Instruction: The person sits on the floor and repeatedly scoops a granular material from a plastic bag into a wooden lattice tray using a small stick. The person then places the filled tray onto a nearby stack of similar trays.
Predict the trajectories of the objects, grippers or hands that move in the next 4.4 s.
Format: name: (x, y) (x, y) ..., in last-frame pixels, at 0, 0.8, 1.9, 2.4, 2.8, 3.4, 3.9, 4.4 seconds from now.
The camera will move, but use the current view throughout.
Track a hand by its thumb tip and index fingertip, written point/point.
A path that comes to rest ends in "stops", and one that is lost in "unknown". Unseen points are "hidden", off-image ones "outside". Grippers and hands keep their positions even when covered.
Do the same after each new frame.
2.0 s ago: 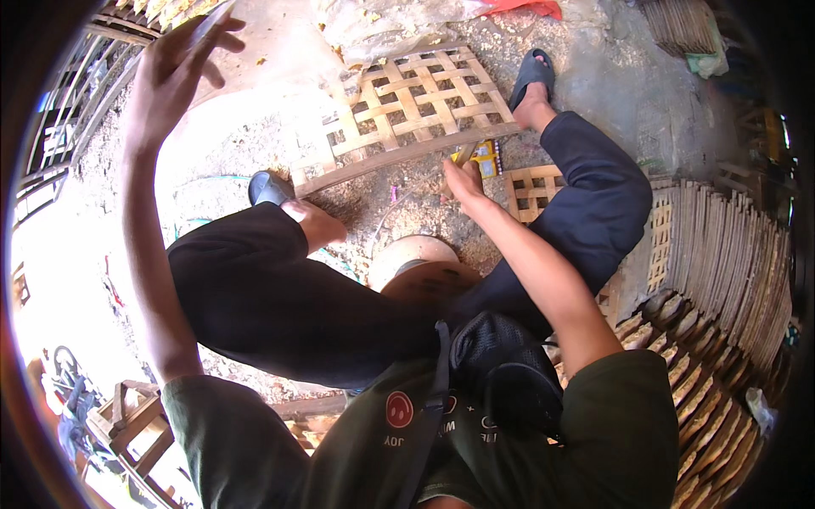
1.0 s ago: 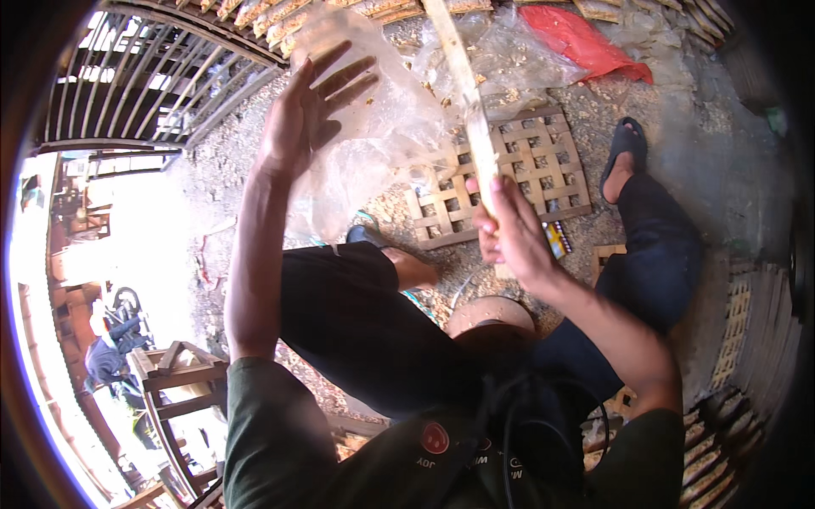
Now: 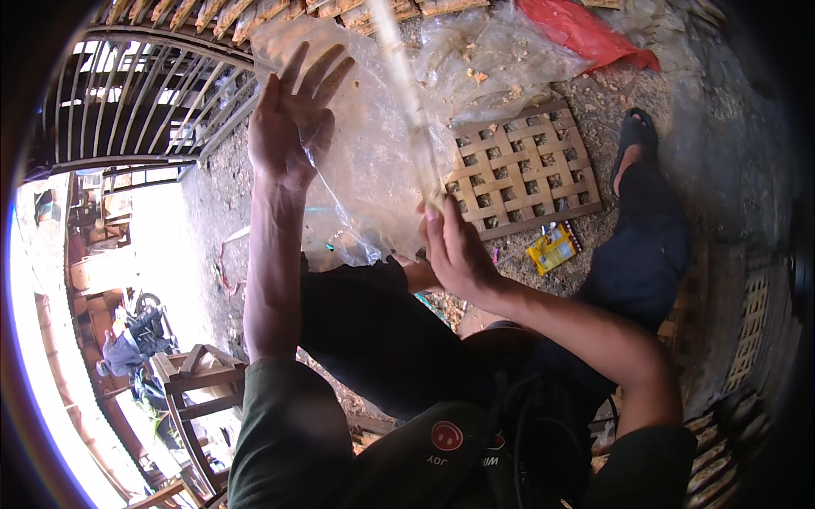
clear plastic sheet: (357, 146) (324, 158) (328, 166) (341, 152) (331, 154) (329, 158) (349, 174) (357, 176)
flat bamboo stick: (407, 102) (378, 125) (460, 143) (481, 148) (422, 124) (485, 115) (402, 103) (479, 101)
left hand: (268, 75)/(311, 44) (227, 89)/(269, 52) (216, 118)/(249, 82) (216, 119)/(251, 83) (208, 122)/(238, 87) (244, 134)/(293, 114) (208, 134)/(261, 105) (224, 138)/(240, 130)
right hand: (421, 226)/(426, 218) (430, 231)/(435, 226) (484, 225)/(485, 224) (500, 211)/(502, 214) (484, 224)/(485, 222) (461, 194)/(470, 176) (422, 207)/(417, 161) (456, 161)/(461, 130)

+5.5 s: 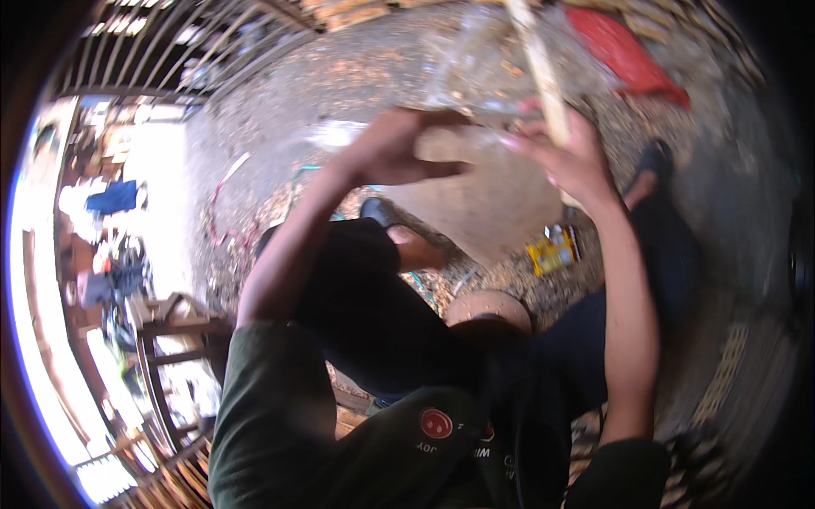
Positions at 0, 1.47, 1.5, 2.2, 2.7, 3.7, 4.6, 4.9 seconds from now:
clear plastic sheet: (478, 191) (473, 206) (466, 204) (433, 181) (415, 156) (390, 145) (368, 121) (382, 114)
flat bamboo stick: (545, 89) (541, 92) (531, 90) (485, 142) (489, 117) (449, 153) (475, 121) (507, 142)
left hand: (462, 173)/(469, 128) (428, 142)/(444, 132) (425, 141)/(440, 130) (379, 124)/(413, 114) (344, 110)/(379, 96) (316, 100)/(346, 74) (269, 76)/(294, 50) (278, 75)/(294, 48)
right hand: (510, 141)/(523, 112) (565, 177)/(548, 182) (563, 190)/(548, 193) (533, 216)/(534, 222) (532, 216)/(528, 223) (509, 245)/(512, 247) (511, 236)/(516, 235) (528, 223)/(529, 228)

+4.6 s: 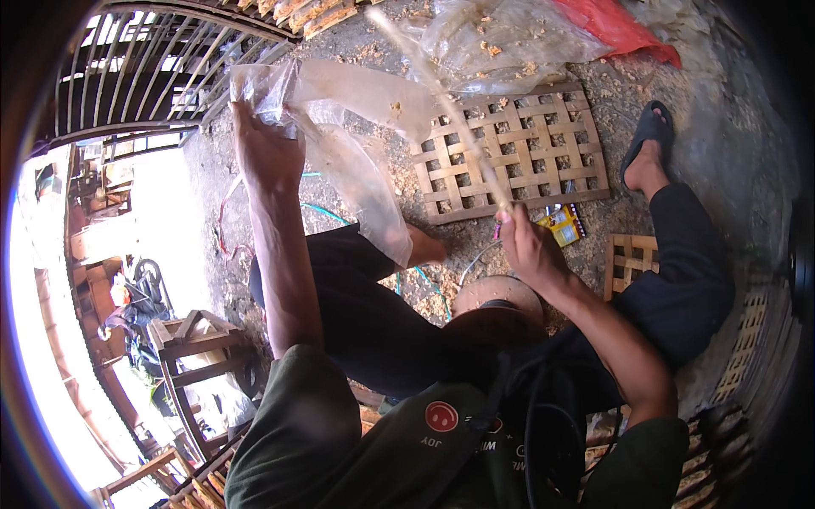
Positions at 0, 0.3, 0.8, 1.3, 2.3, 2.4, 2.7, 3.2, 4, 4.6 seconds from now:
clear plastic sheet: (337, 127) (350, 118) (373, 128) (421, 108) (469, 153) (458, 156) (428, 139) (391, 124) (391, 112) (388, 137)
flat bamboo stick: (448, 108) (489, 125) (537, 107) (573, 76) (614, 69) (607, 65) (431, 123) (472, 137) (518, 128) (516, 136)
left hand: (233, 103)/(253, 73) (241, 102)/(253, 72) (252, 107)/(290, 72) (296, 109)/(297, 110) (390, 93)/(425, 94) (377, 98)/(411, 95) (319, 88)/(359, 70) (276, 97)/(311, 59) (259, 108)/(296, 71) (263, 101)/(302, 68)
right hand: (502, 222)/(509, 220) (521, 206)/(524, 211) (525, 162)/(520, 168) (533, 105)/(536, 109) (573, 73)/(566, 92) (577, 100)/(563, 114) (493, 226)/(499, 227) (496, 223)/(502, 225) (539, 188)/(544, 190) (533, 199)/(537, 205)

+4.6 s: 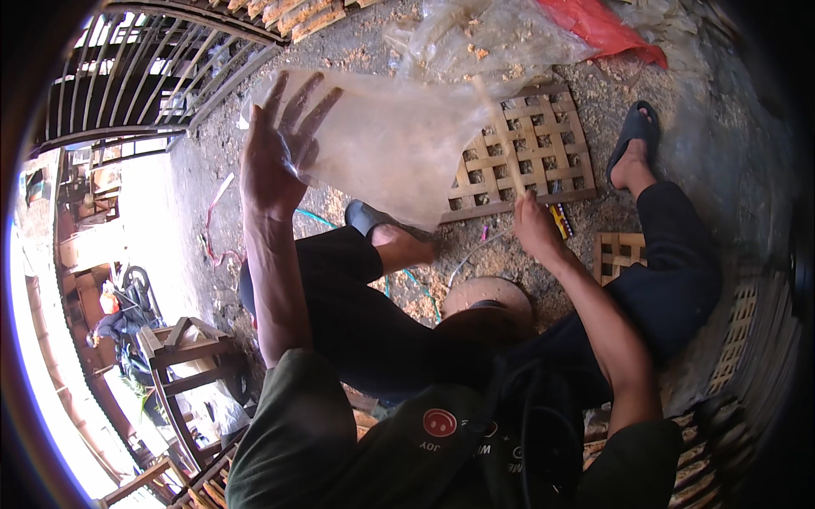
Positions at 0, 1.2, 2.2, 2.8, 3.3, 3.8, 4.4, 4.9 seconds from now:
clear plastic sheet: (376, 140) (442, 136) (456, 132) (424, 132) (366, 143) (356, 157) (319, 146) (289, 153)
flat bamboo stick: (502, 137) (504, 119) (532, 70) (601, 166) (583, 185) stops
left hand: (253, 104)/(291, 72) (396, 108)/(401, 101) (418, 119)/(438, 107) (336, 100)/(365, 89) (255, 108)/(296, 86) (256, 119)/(283, 95) (163, 178)/(165, 147) (158, 187)/(163, 160)
right hand: (519, 200)/(522, 205) (514, 168)/(498, 183) (527, 138)/(525, 145) (581, 213)/(592, 220) (427, 169)/(419, 139) (466, 201)/(468, 220) (524, 184)/(505, 195) (567, 184)/(565, 200)

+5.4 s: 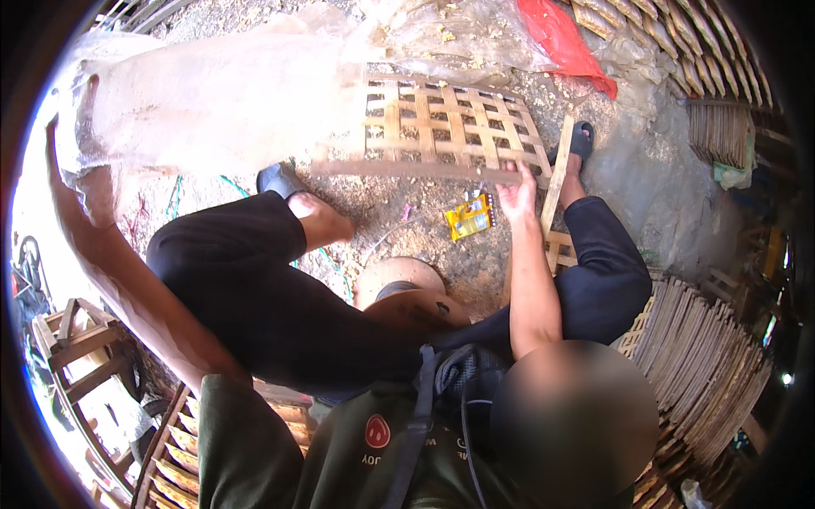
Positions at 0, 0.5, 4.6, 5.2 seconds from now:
clear plastic sheet: (216, 108) (206, 115) hidden (301, 119)
woven bamboo lattice tray: (433, 127) (423, 141) (458, 133) (437, 141)
right hand: (522, 161)/(516, 160) (492, 188)/(484, 187) (580, 181)/(574, 138) (520, 181)/(522, 169)

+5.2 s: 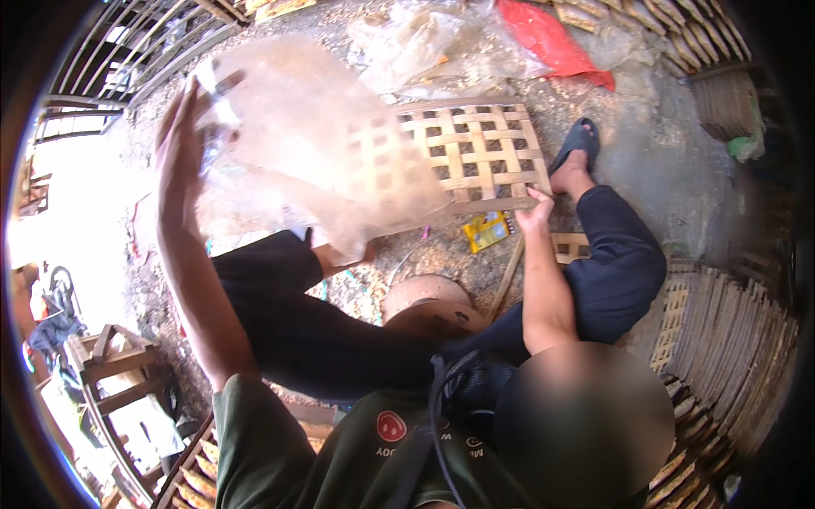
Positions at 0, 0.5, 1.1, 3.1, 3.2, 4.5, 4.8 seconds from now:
clear plastic sheet: (312, 146) (411, 159) (431, 125) (461, 217) (461, 217) (430, 157) (434, 153)
woven bamboo lattice tray: (452, 159) (430, 158) stops
left hand: (198, 81)/(211, 78) (289, 48)/(290, 47) (314, 69)/(314, 71) (406, 199)/(403, 207) (408, 203)/(403, 210) (362, 170)/(343, 153) (354, 164)/(355, 132)
right hand: (537, 189)/(538, 177) (559, 177)/(521, 168) (615, 219)/(614, 171) (509, 114)/(508, 116) (510, 113)/(510, 115) (492, 144)/(499, 123) (505, 186)/(500, 167)

